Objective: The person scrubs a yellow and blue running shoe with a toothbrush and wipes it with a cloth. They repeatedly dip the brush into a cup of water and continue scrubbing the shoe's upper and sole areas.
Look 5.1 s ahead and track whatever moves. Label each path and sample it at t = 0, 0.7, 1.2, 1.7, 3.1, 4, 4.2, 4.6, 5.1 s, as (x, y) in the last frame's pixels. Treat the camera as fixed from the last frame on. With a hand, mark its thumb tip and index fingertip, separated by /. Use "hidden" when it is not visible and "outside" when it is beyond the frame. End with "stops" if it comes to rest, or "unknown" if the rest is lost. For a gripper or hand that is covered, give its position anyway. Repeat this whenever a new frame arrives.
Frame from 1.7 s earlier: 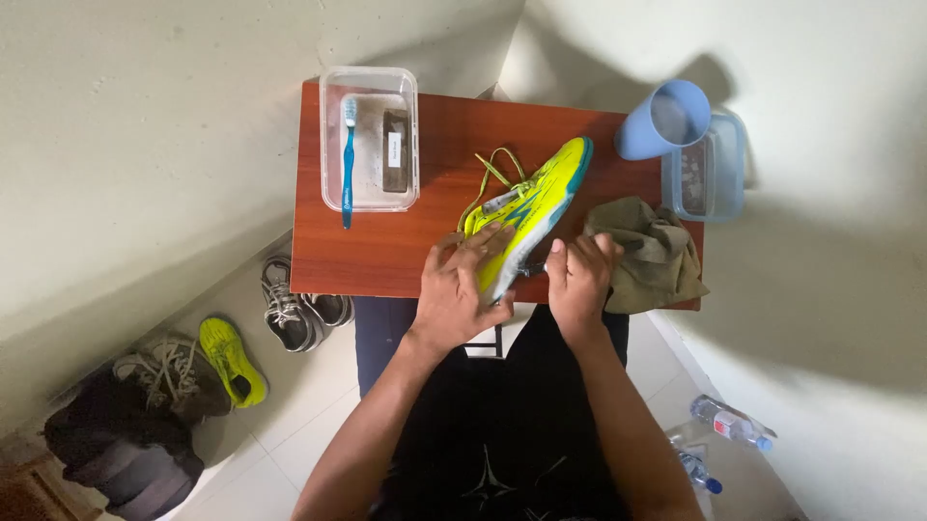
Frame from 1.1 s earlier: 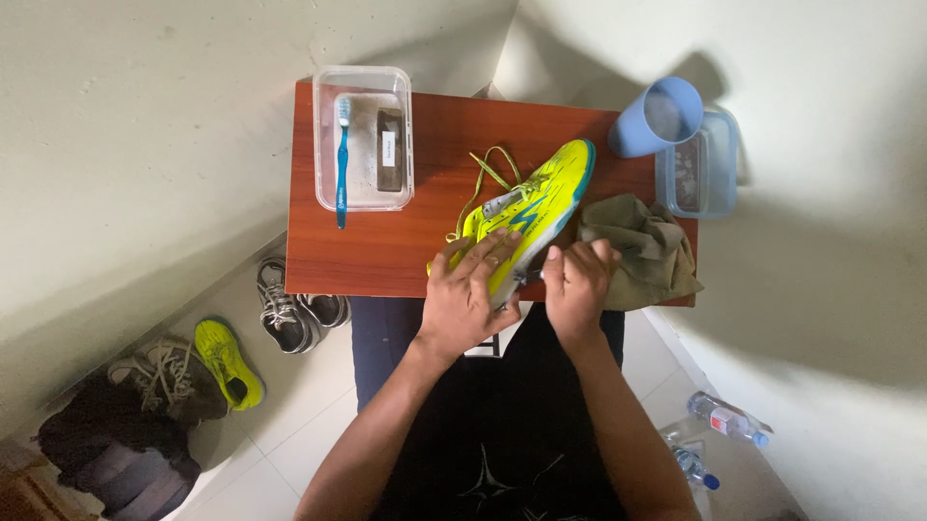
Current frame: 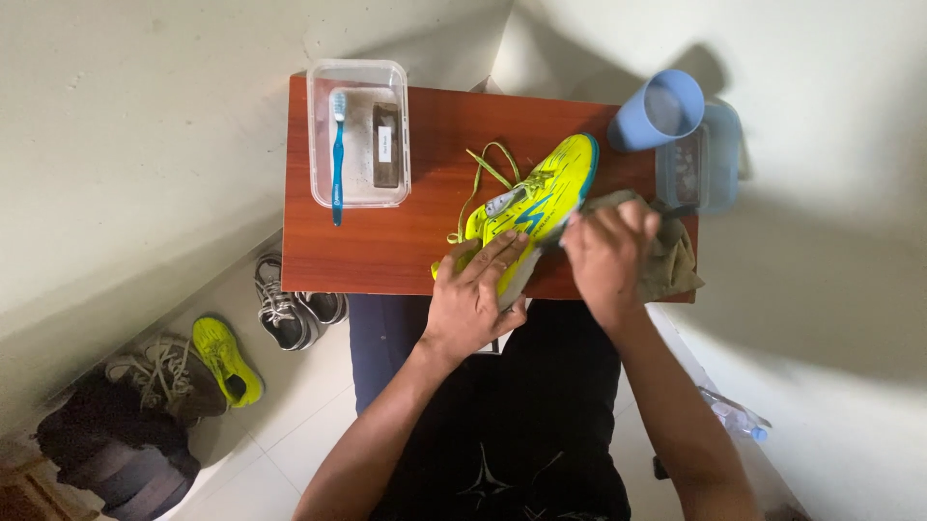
black toothbrush: (616, 226) (569, 251) (578, 239) (564, 231) (562, 245) (592, 230) (579, 233) (593, 227) (593, 227)
left hand: (524, 291)/(511, 265) (515, 284)/(497, 256) (511, 281)/(490, 254) (500, 277)/(473, 250) (502, 283)/(479, 247) (500, 283)/(490, 247) stops
right hand: (571, 217)/(581, 242) (541, 231)/(551, 258) (549, 221)/(553, 247) (534, 219)/(539, 246) (539, 228)/(545, 263) (573, 206)/(569, 237) (559, 212)/(557, 243) (577, 202)/(575, 235) (572, 201)/(570, 237)

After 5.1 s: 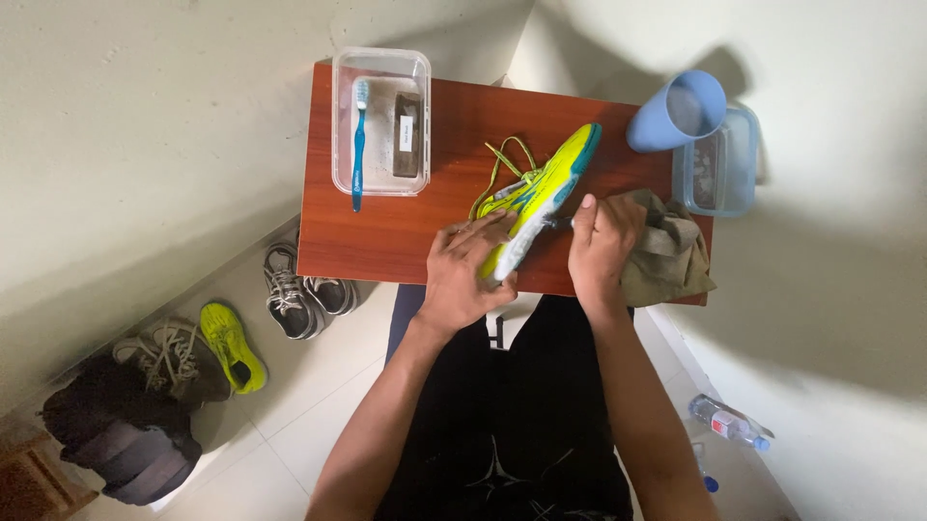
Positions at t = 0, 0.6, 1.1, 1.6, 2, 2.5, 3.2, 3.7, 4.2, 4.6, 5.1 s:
yellow and blue running shoe: (537, 200) (539, 202) (540, 200) (539, 199) (540, 204) (553, 217) (548, 212) stops
black toothbrush: (610, 221) (609, 224) (613, 222) (612, 210) (632, 213) (678, 219) (657, 211) (657, 202) (650, 207) (631, 216) (573, 250)
left hand: (515, 273)/(509, 241) (516, 272)/(510, 241) (518, 271)/(512, 239) (519, 272)/(518, 240) (516, 278)/(523, 245) (531, 286)/(541, 262) (522, 279)/(528, 250) (518, 274)/(522, 245) (520, 275)/(520, 245) stops
right hand: (590, 194)/(586, 231) (592, 198)/(586, 233) (595, 195)/(589, 229) (588, 189)/(583, 222) (616, 187)/(607, 225) (653, 189)/(650, 231) (638, 190)/(632, 227) (650, 175)/(636, 208) (629, 183)/(623, 219) (611, 193)/(607, 224) (564, 223)/(566, 252)

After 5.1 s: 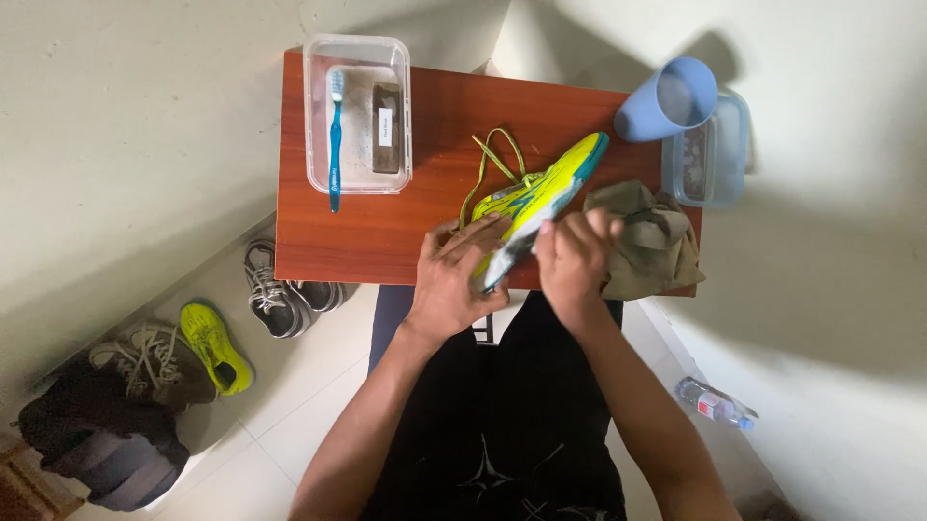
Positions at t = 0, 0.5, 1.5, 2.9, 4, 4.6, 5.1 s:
yellow and blue running shoe: (533, 207) (531, 210) (522, 223) (522, 223) (544, 212) stops
black toothbrush: (562, 246) (599, 223) (748, 143) (715, 142) (660, 209) (623, 223) (592, 247)
left hand: (504, 276)/(503, 247) (504, 277)/(503, 246) (620, 192)/(634, 156) (649, 151)/(661, 116) (510, 292)/(517, 228) (516, 285)/(522, 229) (524, 289)/(532, 236)
right hand: (552, 219)/(555, 248) (570, 206)/(577, 235) (747, 152)/(745, 127) (719, 139)/(710, 134) (613, 198)/(640, 230) (569, 217)/(587, 242) (562, 232)/(578, 251)

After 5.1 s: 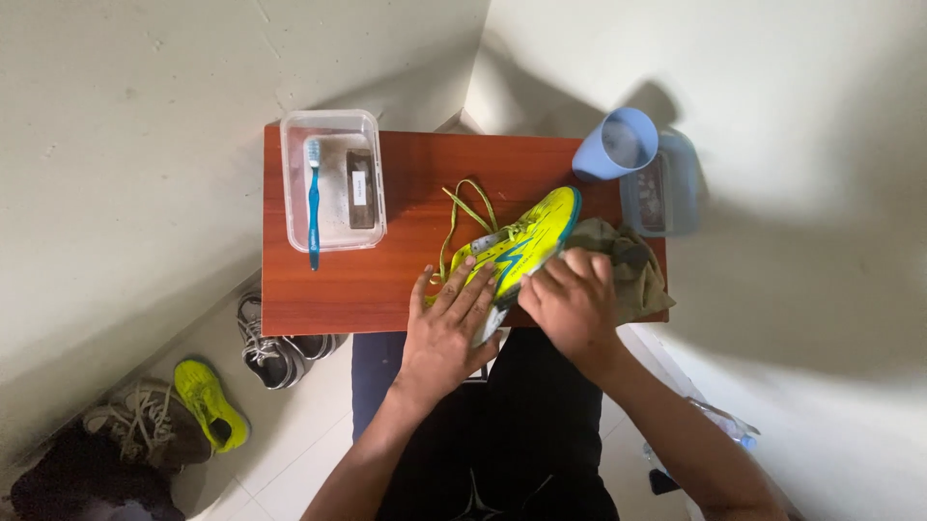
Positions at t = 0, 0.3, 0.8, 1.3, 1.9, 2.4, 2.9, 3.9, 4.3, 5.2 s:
black toothbrush: (559, 284) (553, 284) (544, 294) (555, 270) (534, 291) (553, 267) (599, 231) (532, 283) (526, 292) (569, 251)
left hand: (498, 328)/(499, 279) (499, 326)/(496, 278) (493, 322)/(485, 273) (484, 319)/(478, 269) stops
right hand: (530, 271)/(547, 288) (519, 278)/(531, 289) (509, 285)/(523, 296) (532, 258)/(547, 282) (507, 278)/(522, 297) (525, 261)/(539, 282) (570, 217)/(571, 240) (511, 273)/(524, 294) (503, 280)/(516, 298) (536, 243)/(543, 259)

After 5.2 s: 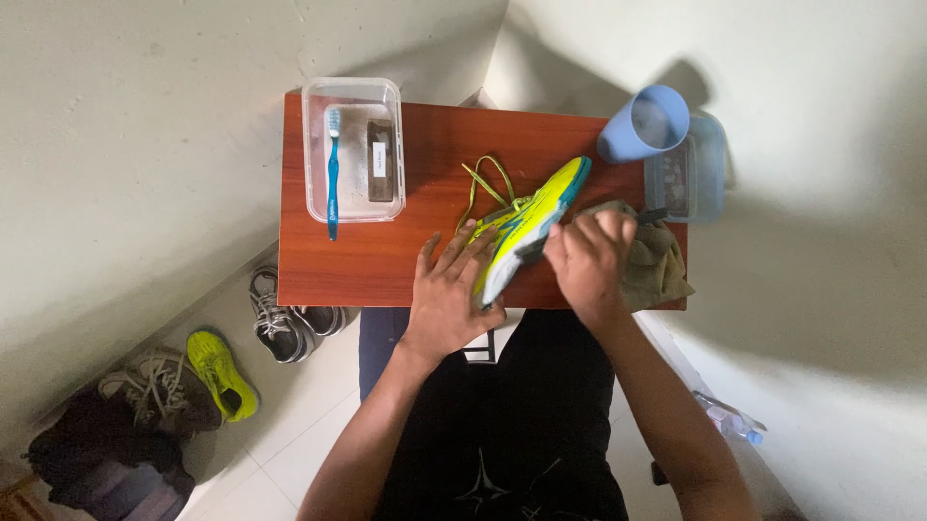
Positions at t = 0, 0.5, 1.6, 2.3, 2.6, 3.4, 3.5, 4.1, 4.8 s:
black toothbrush: (591, 234) (578, 243) (606, 221) (628, 199) (628, 199) (566, 252) (571, 249) (564, 256) (575, 246)
right hand: (557, 225)/(563, 241) (550, 232)/(561, 252) (569, 208)/(578, 236) (591, 184)/(595, 215) (594, 180)/(597, 211) (543, 235)/(557, 258) (545, 236)/(558, 259) (539, 249)/(551, 271) (545, 239)/(558, 260)

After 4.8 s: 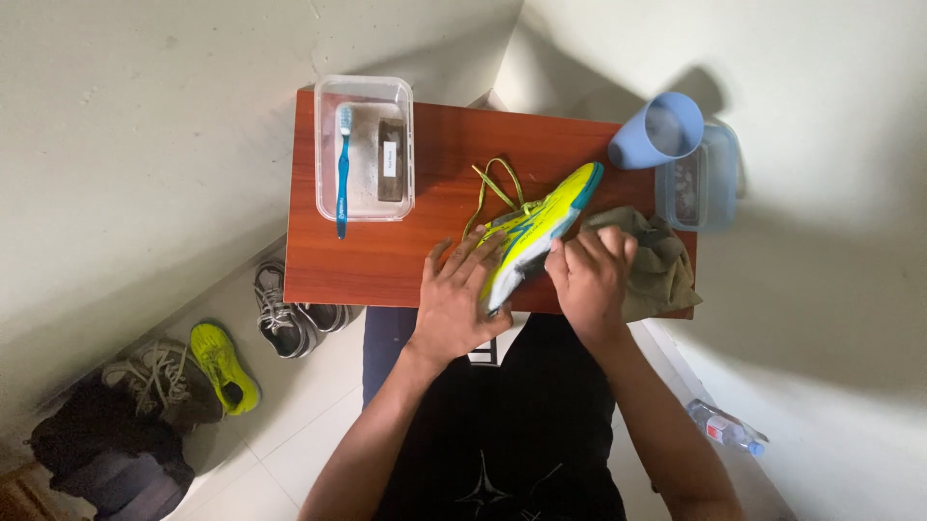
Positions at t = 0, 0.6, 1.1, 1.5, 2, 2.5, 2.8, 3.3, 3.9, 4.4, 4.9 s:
black toothbrush: (584, 252) (575, 250) (586, 239) (615, 233) (611, 234) (643, 208) (653, 205) (646, 209) (580, 253) (609, 234) (594, 245)
right hand: (553, 244)/(565, 266) (535, 240)/(551, 263) (542, 232)/(556, 254) (580, 224)/(586, 247) (573, 222)/(586, 251) (612, 184)/(612, 224) (618, 179)/(619, 221) (610, 192)/(611, 227) (553, 241)/(563, 264) (585, 219)/(588, 251) (568, 230)/(577, 260)

